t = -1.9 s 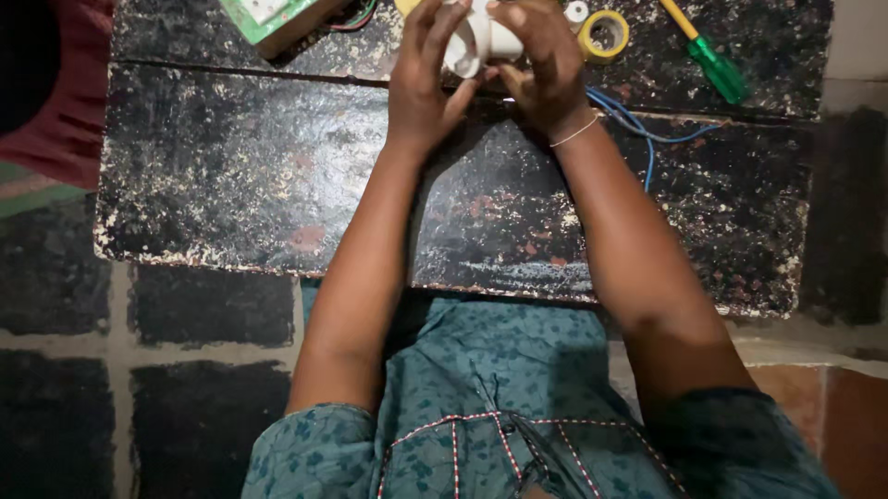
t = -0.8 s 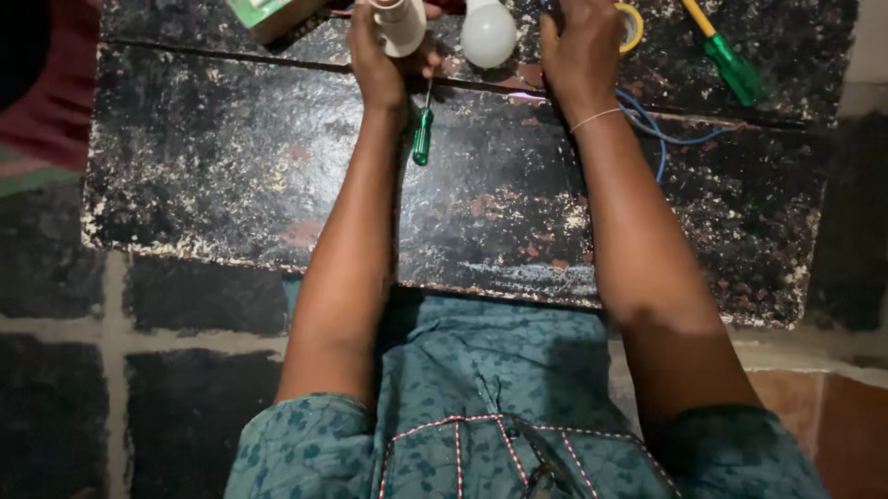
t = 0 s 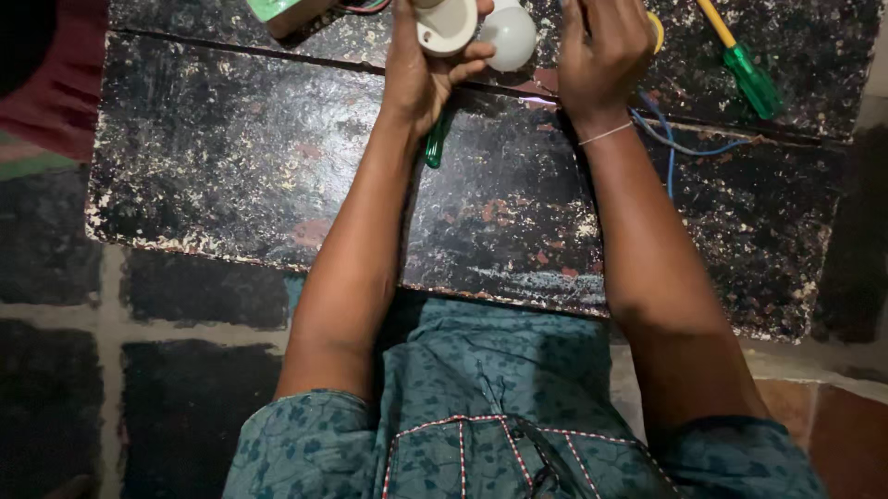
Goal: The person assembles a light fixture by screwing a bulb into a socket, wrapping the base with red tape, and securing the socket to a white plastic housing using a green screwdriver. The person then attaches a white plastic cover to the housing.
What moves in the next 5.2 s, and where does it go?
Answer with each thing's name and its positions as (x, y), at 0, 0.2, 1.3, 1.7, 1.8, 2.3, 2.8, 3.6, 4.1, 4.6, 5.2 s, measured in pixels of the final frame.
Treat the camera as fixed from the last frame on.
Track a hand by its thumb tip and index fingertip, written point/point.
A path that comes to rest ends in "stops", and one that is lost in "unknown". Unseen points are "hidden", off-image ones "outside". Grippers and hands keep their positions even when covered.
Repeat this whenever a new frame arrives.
white plastic bulb holder: (444, 21) (449, 26) (475, 53) (476, 54) (478, 54) (458, 9) (458, 12) (460, 32) (456, 31) (460, 35) (459, 39)
blue electrical wire: (663, 136) (658, 131) (650, 120) (651, 121) (652, 119) (673, 105) (691, 101) (696, 107) stops
left hand: outside (404, 4)/outside (448, 27)/(480, 14) (451, 31)/(477, 23) (460, 32)/(475, 26) (478, 29)/outside (475, 37)/outside (470, 48)/(444, 4) (464, 51)/(443, 9) (465, 52)/(438, 5) (461, 54)/(445, 11)
right hand: outside (551, 24)/(547, 12) (518, 58)/(506, 46) (504, 59)/(502, 46) (502, 59)/(501, 46) (543, 36)/(542, 11) (545, 1)/outside (520, 17)/(527, 14) (518, 24)/(518, 16) (518, 30)/(516, 22) (510, 46)/(517, 39)

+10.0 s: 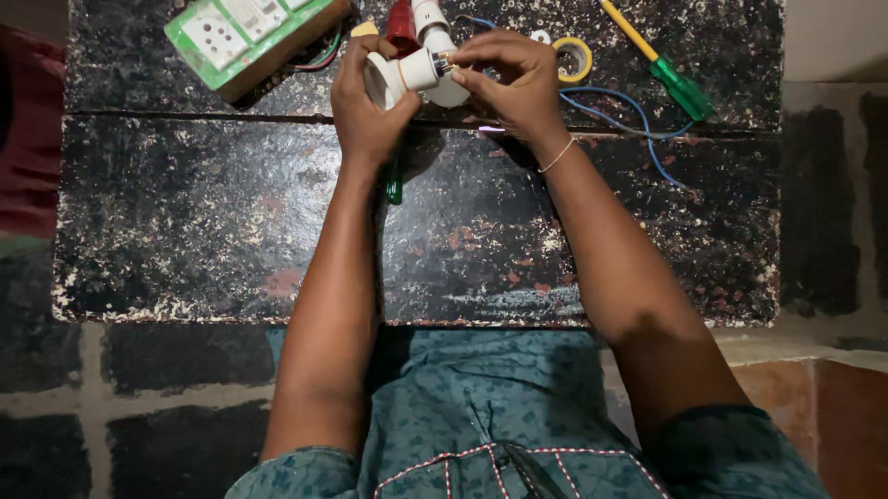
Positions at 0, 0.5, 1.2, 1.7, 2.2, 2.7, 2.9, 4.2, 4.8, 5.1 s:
left hand: (411, 88)/(388, 53) (413, 88)/(388, 53) (413, 89)/(387, 53) (413, 94)/(389, 61) (413, 93)/(389, 61) (418, 96)/(400, 62) (417, 98)/(406, 63) (402, 91)/(384, 56) (420, 98)/(396, 56) (421, 94)/(397, 52)
right hand: (457, 74)/(458, 61) (453, 70)/(461, 50) (453, 70)/(454, 58) (457, 78)/(457, 62) (459, 73)/(458, 68) (472, 70)/(467, 73) (466, 82)/(465, 75) (561, 29)/(566, 45) (455, 68)/(457, 62) (458, 65)/(460, 63)

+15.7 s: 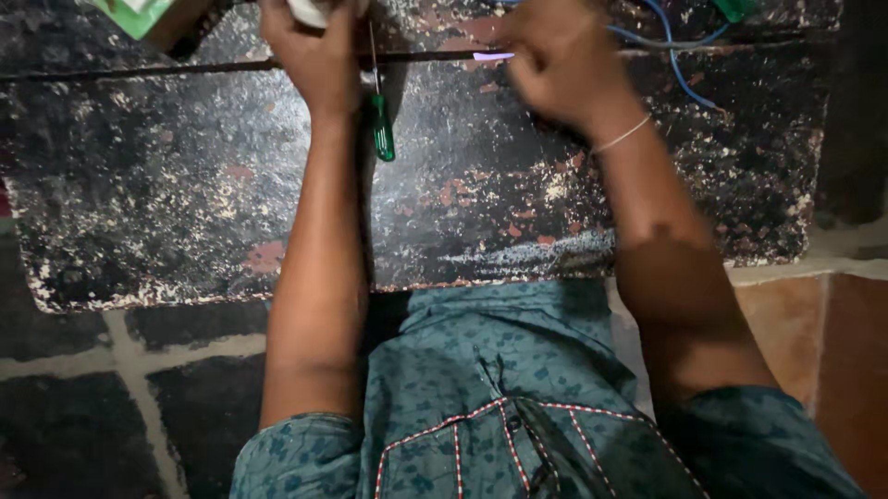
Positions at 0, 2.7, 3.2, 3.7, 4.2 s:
white plastic bulb holder: (314, 10) hidden hidden (328, 32) (190, 105)
right hand: (530, 42)/(531, 43) (529, 38)/(521, 36) (367, 129)/(353, 62) (319, 169)/(312, 135) (279, 275)/(293, 215)

